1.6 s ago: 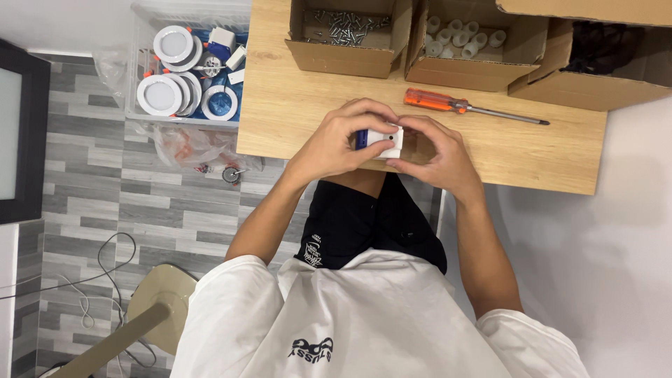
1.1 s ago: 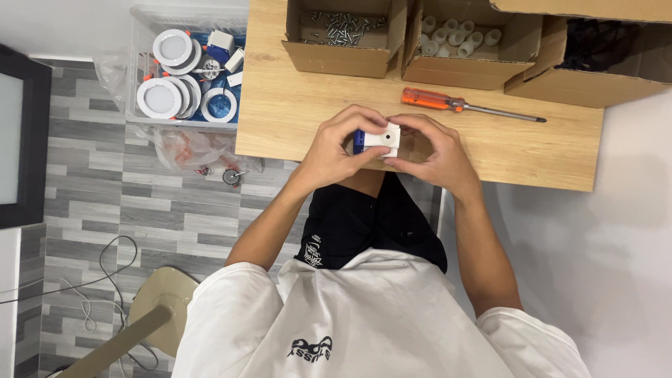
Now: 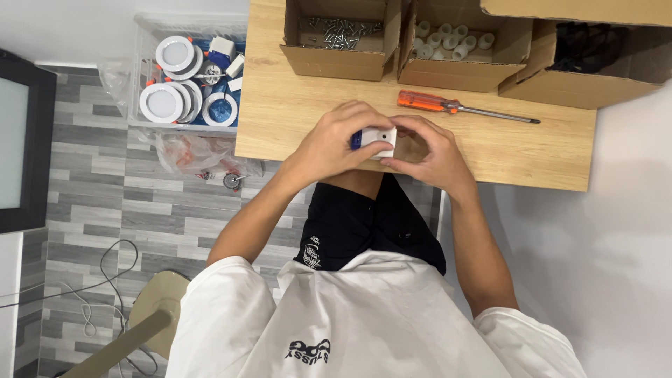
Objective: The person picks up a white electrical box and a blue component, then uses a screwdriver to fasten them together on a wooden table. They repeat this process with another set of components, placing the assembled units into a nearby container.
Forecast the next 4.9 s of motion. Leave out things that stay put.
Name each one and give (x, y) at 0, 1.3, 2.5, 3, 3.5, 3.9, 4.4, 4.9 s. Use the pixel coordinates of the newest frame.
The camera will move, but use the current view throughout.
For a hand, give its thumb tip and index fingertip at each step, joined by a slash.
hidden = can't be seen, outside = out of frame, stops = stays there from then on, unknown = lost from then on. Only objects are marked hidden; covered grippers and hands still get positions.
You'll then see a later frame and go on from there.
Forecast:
white and blue electrical box: (374, 141) (376, 139) (377, 131) (376, 127) (377, 121) stops
orange-handled screwdriver: (461, 108) (461, 108) (474, 111) (554, 154) (487, 161) (476, 155) (472, 159) (469, 163)
small white plastic fitting: (384, 135) (417, 78) hidden hidden hidden hidden hidden hidden
left hand: (388, 145)/(398, 127) (434, 95)/(419, 81) (367, 157)/(396, 132) (380, 155)/(386, 111) (394, 140)/(378, 105) stops
right hand: (382, 161)/(390, 121) (385, 160)/(391, 120) (420, 112)/(421, 92) (631, 156)/(619, 151) (548, 167)/(557, 165) (534, 160)/(541, 159) (531, 157)/(524, 167) (507, 169)/(503, 166)

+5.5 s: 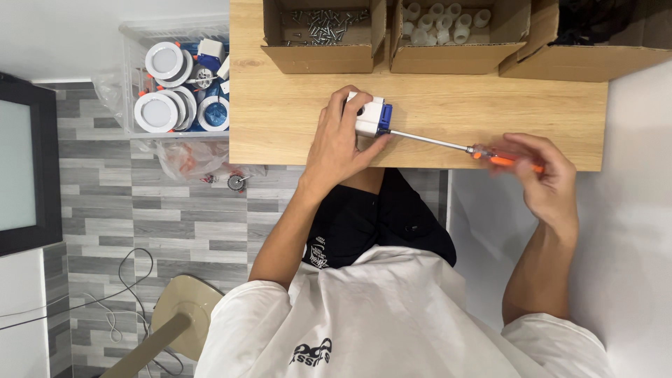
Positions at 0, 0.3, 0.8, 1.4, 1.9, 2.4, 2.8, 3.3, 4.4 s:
left hand: (390, 136)/(370, 99) (390, 137)/(370, 99) (389, 136)/(370, 99) (390, 136)/(370, 99) (388, 138)/(369, 98) (379, 140)/(369, 99) stops
right hand: (511, 160)/(508, 142) (510, 157)/(512, 145) (517, 143)/(505, 143) (516, 144)/(506, 145) (513, 148)/(507, 141) (508, 156)/(507, 142) (506, 165)/(517, 153) (510, 156)/(512, 150) (512, 154)/(513, 147)

